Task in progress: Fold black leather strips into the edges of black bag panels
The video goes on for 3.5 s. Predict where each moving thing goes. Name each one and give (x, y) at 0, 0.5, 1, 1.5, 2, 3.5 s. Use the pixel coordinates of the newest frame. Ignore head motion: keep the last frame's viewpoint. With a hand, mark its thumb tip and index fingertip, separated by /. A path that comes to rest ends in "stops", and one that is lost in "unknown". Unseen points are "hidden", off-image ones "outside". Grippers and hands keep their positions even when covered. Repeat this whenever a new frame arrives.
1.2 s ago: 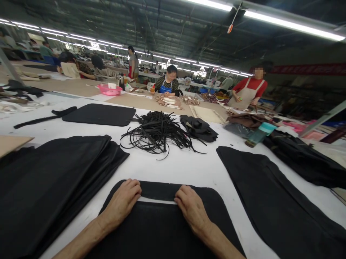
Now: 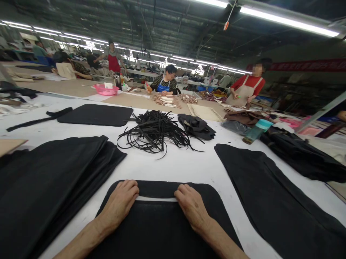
black bag panel with open slot: (157, 225) (157, 224) (158, 224) (162, 225) (164, 225) (170, 222)
left hand: (138, 192)/(139, 198) (137, 189)/(139, 196) (136, 189)/(138, 192) (140, 203)/(149, 197) (150, 203)/(171, 195) (161, 206)/(172, 195)
right hand: (179, 197)/(179, 202) (179, 192)/(177, 197) (181, 190)/(178, 194) (182, 194)/(178, 194) (180, 193)/(178, 192) (193, 195)/(192, 197)

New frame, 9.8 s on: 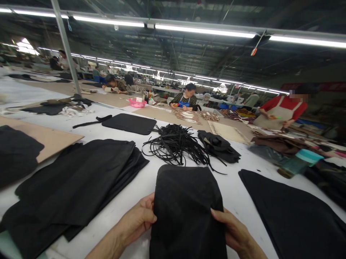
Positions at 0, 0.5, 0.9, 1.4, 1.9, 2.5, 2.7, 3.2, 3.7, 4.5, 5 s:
black bag panel with glue streak: (187, 214) (191, 216) (191, 219) (190, 222) (185, 215) (180, 224) (179, 226) (185, 230) (183, 222) (197, 232) (189, 219)
left hand: (158, 226)/(171, 191) (172, 208)/(178, 196) (167, 231)/(179, 192) (173, 231)/(180, 199) (169, 200)/(169, 204) (181, 208)/(182, 220) (180, 211)/(182, 222) (181, 211)/(180, 224) (171, 213)/(173, 211) (195, 197)/(199, 201) (151, 174)/(151, 172)
right hand: (211, 212)/(200, 204) (212, 210)/(202, 200) (209, 209)/(201, 201) (205, 210)/(197, 202) (204, 212)/(197, 206) (174, 207)/(175, 211) (180, 207)/(177, 212) (178, 208)/(181, 217) (201, 199)/(204, 209) (196, 207)/(194, 208) (240, 205)/(235, 210)

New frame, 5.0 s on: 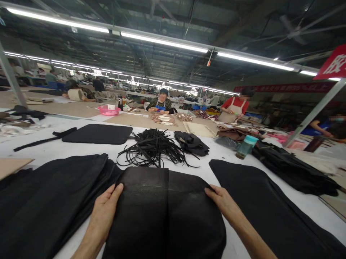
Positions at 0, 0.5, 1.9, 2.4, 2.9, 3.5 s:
black bag panel with glue streak: (165, 216) (167, 231) (159, 258) (159, 258) (159, 250) (160, 250)
left hand: (124, 184)/(124, 181) (124, 188)/(125, 191) outside outside (151, 198)/(152, 204) (149, 202)/(144, 209)
right hand: (204, 189)/(202, 195) (211, 192)/(214, 202) unknown

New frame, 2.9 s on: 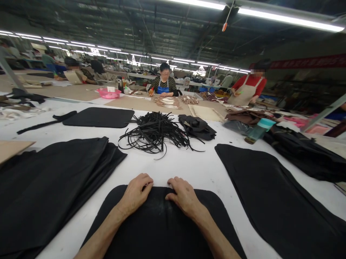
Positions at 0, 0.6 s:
left hand: (152, 182)/(154, 188) (150, 185)/(146, 192)
right hand: (168, 196)/(169, 187) (170, 185)/(172, 188)

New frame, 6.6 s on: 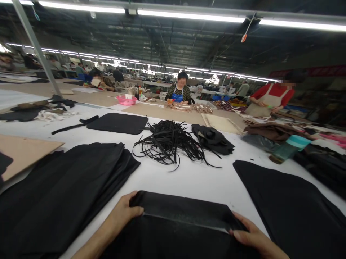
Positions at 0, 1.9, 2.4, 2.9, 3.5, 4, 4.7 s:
black bag panel with glue streak: (181, 234) (175, 258) stops
thin black leather strip: hidden hidden (176, 156) (183, 207) (185, 203) (181, 242) (180, 233)
curled black leather strip: hidden hidden hidden (191, 179) (189, 189) stops
right hand: (231, 228)/(217, 211) (193, 185)/(183, 179) (183, 172)/(177, 173) (198, 209)/(194, 214) (223, 206)/(219, 207) (221, 243)/(229, 258) (217, 237)/(226, 257)

